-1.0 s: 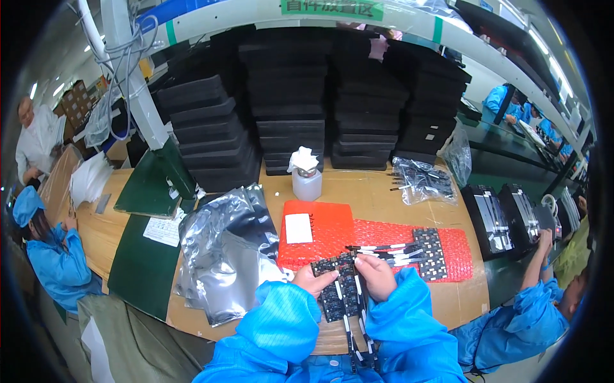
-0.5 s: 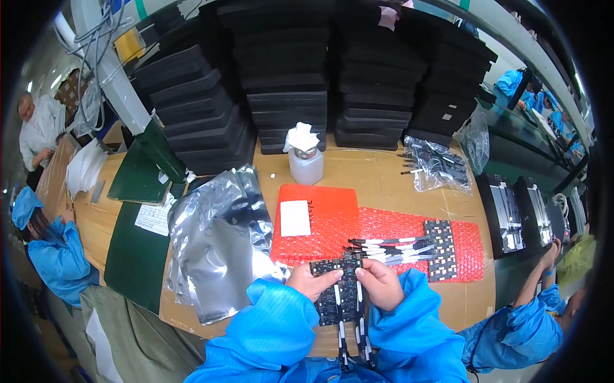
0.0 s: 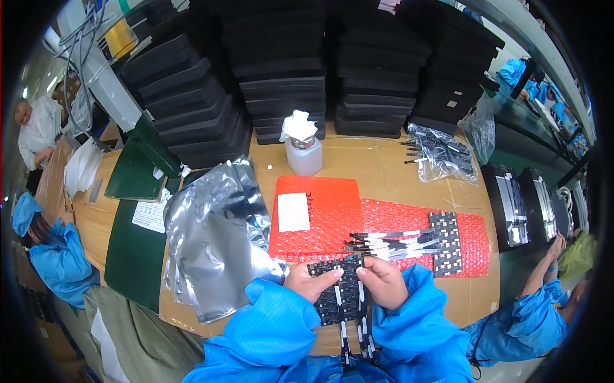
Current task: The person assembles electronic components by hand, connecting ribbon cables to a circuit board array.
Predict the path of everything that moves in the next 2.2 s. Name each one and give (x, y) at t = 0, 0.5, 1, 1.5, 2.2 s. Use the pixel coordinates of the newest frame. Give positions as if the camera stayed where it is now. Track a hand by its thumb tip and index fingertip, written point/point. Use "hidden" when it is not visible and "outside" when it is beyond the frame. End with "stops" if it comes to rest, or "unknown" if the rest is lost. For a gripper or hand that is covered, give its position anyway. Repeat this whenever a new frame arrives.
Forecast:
left hand: (338, 273)/(342, 264) (343, 278)/(342, 277) (340, 273)/(343, 266) stops
right hand: (357, 273)/(347, 265) (359, 276)/(355, 280) (361, 275)/(352, 274) stops

